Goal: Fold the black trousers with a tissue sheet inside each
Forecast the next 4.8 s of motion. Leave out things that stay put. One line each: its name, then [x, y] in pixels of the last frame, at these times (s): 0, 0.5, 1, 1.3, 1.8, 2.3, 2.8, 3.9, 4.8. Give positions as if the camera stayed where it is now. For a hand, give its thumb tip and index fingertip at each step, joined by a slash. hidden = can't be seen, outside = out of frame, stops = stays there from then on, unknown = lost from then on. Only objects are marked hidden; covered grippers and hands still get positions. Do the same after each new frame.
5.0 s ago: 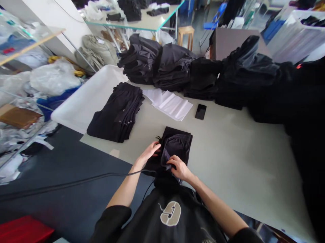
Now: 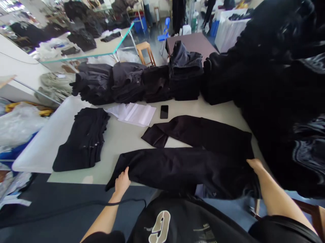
black trousers: [196, 161] [198, 153] [197, 151] [193, 151] [184, 149] [180, 151] [168, 151] [173, 153] [171, 153]
left hand: [127, 180]/[128, 168] [132, 172]/[132, 163] [144, 135]/[142, 134] [145, 128]/[145, 126] [133, 144]/[127, 140] [119, 144]/[122, 145] [114, 158]/[108, 155] [157, 175]/[160, 170] [160, 186]/[166, 178]

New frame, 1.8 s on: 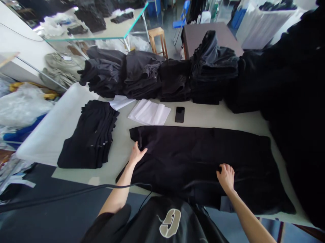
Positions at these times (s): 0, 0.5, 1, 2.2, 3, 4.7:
black trousers: [203, 162] [199, 165] [184, 162] [189, 165] [187, 164] [191, 157]
left hand: [145, 149]/[138, 143] [131, 148]/[134, 148] [124, 162]/[118, 157] [170, 186]/[172, 180] [172, 199]/[178, 190] [168, 134]/[166, 132]
right hand: [220, 170]/[219, 167] [218, 173]/[218, 167] [213, 174]/[214, 164] [273, 171]/[272, 171] [277, 209]/[275, 208] [273, 172]/[275, 172]

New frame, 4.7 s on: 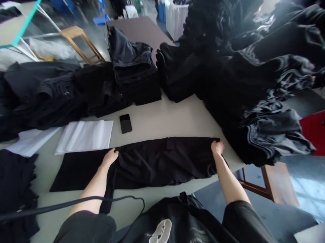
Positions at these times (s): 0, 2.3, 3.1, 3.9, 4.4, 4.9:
black trousers: [150, 163] [166, 175] [160, 180] [159, 181] [157, 174] [157, 174]
right hand: [215, 141]/[217, 140] [166, 190]/[163, 182] [197, 196]/[194, 185] [152, 179]/[152, 169] [146, 176]/[145, 165] [147, 175]/[145, 164]

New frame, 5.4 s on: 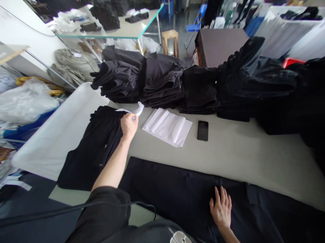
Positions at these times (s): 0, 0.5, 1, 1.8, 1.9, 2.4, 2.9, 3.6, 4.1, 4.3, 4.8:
white tissue sheet: [134, 111] [168, 197] outside outside outside outside outside outside outside outside outside
left hand: [136, 117]/[137, 118] [168, 207]/[172, 204] outside outside [179, 232]/[181, 231] [180, 195]/[178, 192] [177, 187]/[178, 188] [177, 188]/[176, 187] [175, 191]/[174, 191] [176, 196]/[173, 190] [163, 205]/[163, 193]
right hand: [212, 199]/[216, 187] [188, 186]/[175, 185] [184, 214]/[176, 213] [237, 240]/[232, 220] [235, 236]/[230, 219] [225, 222]/[222, 220] [230, 211]/[227, 207] [228, 203]/[226, 202] [214, 210]/[213, 198] stops

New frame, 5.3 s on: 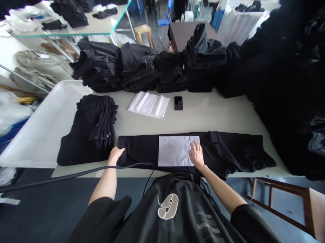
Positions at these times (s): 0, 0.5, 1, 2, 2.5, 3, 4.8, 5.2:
black trousers: [193, 153] [212, 155] [212, 154] [211, 153] [211, 150] [214, 151] [188, 153] [192, 151]
left hand: [124, 148]/[121, 147] [178, 144]/[179, 135] [170, 153]/[174, 150] [167, 135]/[167, 137] [192, 154]/[195, 147] [195, 155]/[196, 146] [169, 156]/[163, 151] [167, 154]/[165, 151]
right hand: [191, 151]/[190, 144] [196, 145]/[191, 146] [200, 154]/[199, 152] [203, 159]/[202, 160] [229, 157]/[226, 154] [268, 155]/[269, 158] [212, 167]/[208, 158] [224, 168]/[221, 165]

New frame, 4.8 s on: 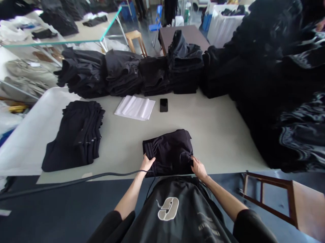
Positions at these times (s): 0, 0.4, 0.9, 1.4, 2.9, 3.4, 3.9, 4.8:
black trousers: [169, 153] [173, 151] [174, 151] [175, 152] [170, 155] [186, 144] [178, 143] [206, 150]
right hand: [194, 165]/[190, 157] [206, 166]/[203, 163] [203, 170]/[202, 168] [209, 172]/[206, 171] [198, 158]/[196, 157] [215, 150]/[213, 147] [195, 164]/[196, 164] [230, 158]/[229, 155]

